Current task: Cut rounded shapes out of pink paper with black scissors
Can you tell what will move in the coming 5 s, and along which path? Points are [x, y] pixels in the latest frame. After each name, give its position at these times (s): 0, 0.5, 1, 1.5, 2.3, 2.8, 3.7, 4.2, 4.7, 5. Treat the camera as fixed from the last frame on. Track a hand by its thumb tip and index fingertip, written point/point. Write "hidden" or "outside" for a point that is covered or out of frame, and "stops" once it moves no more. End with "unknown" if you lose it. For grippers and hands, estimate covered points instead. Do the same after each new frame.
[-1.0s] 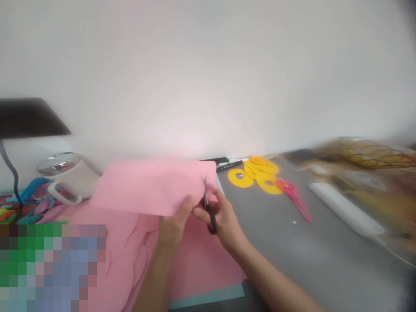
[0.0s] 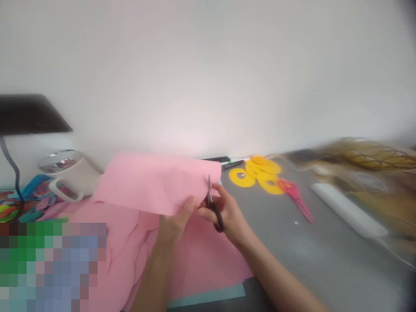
pink paper sheet with traced circles: [161, 182] [160, 182] [160, 181] [166, 174] [169, 180] [169, 179] [167, 180] [167, 179] [171, 170] [176, 173]
left hand: [195, 197]/[191, 191] [194, 196]/[190, 186] [193, 197]/[187, 183] [186, 191]/[178, 175] [196, 200]/[184, 181] [195, 197]/[186, 181] [193, 196]/[182, 179] [193, 200]/[188, 188] [187, 193]/[188, 190] [191, 192]/[187, 187]
right hand: [194, 215]/[207, 189] [194, 214]/[204, 191] [196, 212]/[203, 193] [194, 210]/[204, 204] [194, 211]/[204, 193] [193, 216]/[205, 199] [195, 212]/[203, 197] [196, 212]/[202, 200] [194, 212]/[202, 202] [190, 216]/[202, 209]

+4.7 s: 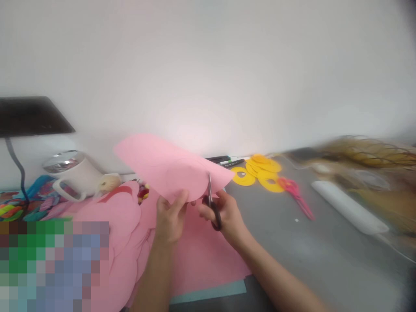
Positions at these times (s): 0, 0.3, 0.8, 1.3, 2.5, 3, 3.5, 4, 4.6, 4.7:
left hand: [188, 191]/[189, 188] [192, 190]/[187, 185] [195, 191]/[183, 180] [195, 192]/[188, 183] [192, 192]/[184, 183] [198, 195]/[195, 197] [198, 195]/[192, 187] [197, 194]/[192, 187] [193, 194]/[183, 179] [193, 194]/[183, 179]
right hand: [195, 209]/[203, 200] [191, 214]/[203, 207] [191, 213]/[206, 205] [191, 213]/[209, 209] [189, 218]/[202, 210] [189, 219]/[203, 213] [190, 217]/[200, 205] [192, 215]/[202, 208] stops

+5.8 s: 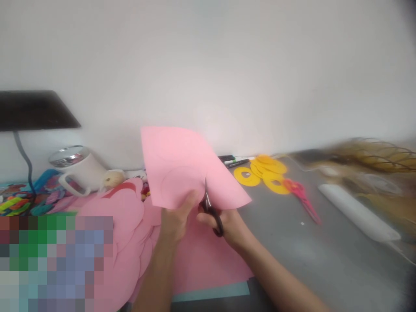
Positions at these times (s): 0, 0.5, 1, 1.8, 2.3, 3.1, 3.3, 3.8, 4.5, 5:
black scissors: [209, 207] [210, 206] [210, 206] [211, 207] [205, 212] [228, 207] [214, 203] [208, 209] [208, 207] [203, 214]
pink paper sheet with traced circles: [188, 168] [189, 167] [188, 167] [187, 166] [183, 167] [195, 180] [200, 180] [205, 175] [213, 168] [229, 166]
left hand: [197, 189]/[186, 174] [199, 190]/[187, 173] [199, 189]/[187, 170] [195, 189]/[185, 173] [186, 183]/[175, 168] [186, 184]/[180, 182] [187, 188]/[183, 191] unknown
right hand: [192, 215]/[205, 212] [195, 214]/[207, 210] [197, 213]/[208, 213] [196, 216]/[207, 215] [190, 224]/[195, 211] [231, 205]/[197, 191] [207, 195]/[195, 198] [198, 201]/[199, 215] [193, 210]/[199, 207] [190, 223]/[199, 214]

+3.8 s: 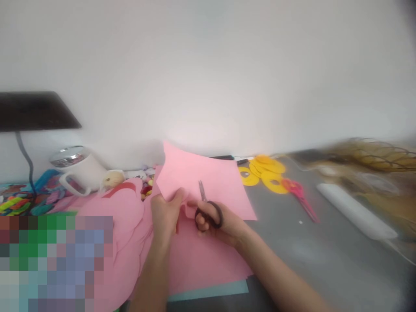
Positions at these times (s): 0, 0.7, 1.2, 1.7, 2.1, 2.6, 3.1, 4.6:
black scissors: [207, 209] [206, 206] [202, 213] [202, 213] [203, 211] [208, 203] [210, 202] [211, 201]
pink paper sheet with traced circles: [204, 176] [212, 168] [227, 166] [226, 171] [229, 172] [228, 167] [228, 161] [228, 160]
right hand: [197, 200]/[198, 215] [192, 210]/[198, 207] [189, 222]/[197, 214] [190, 222]/[196, 213] [191, 219]/[197, 213] [196, 209]/[200, 207] [198, 213]/[202, 204] [197, 211]/[203, 204]

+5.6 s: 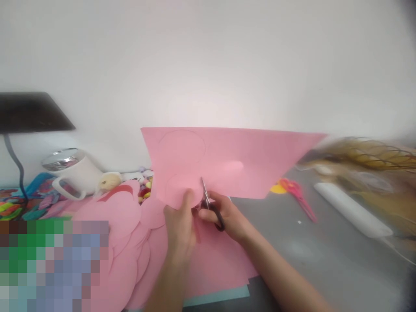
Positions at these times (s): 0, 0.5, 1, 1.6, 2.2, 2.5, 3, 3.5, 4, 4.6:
pink paper sheet with traced circles: [226, 164] [225, 164] [224, 165] [221, 165] [228, 171] [235, 175] [236, 174] [237, 175] [239, 178] [246, 185]

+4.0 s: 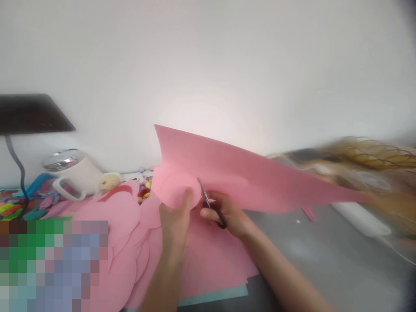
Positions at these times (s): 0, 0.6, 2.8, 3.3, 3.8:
black scissors: [210, 204] [211, 202] [214, 205] [243, 243] outside
pink paper sheet with traced circles: [237, 178] [244, 185] [222, 183] [227, 152] [228, 226]
left hand: [191, 187]/[184, 193] [193, 189]/[186, 195] [198, 190]/[193, 194] [202, 204]/[200, 221] outside/[186, 265]
right hand: [199, 216]/[201, 208] [199, 215]/[203, 206] [211, 197]/[217, 216] [231, 259]/[222, 247] unknown

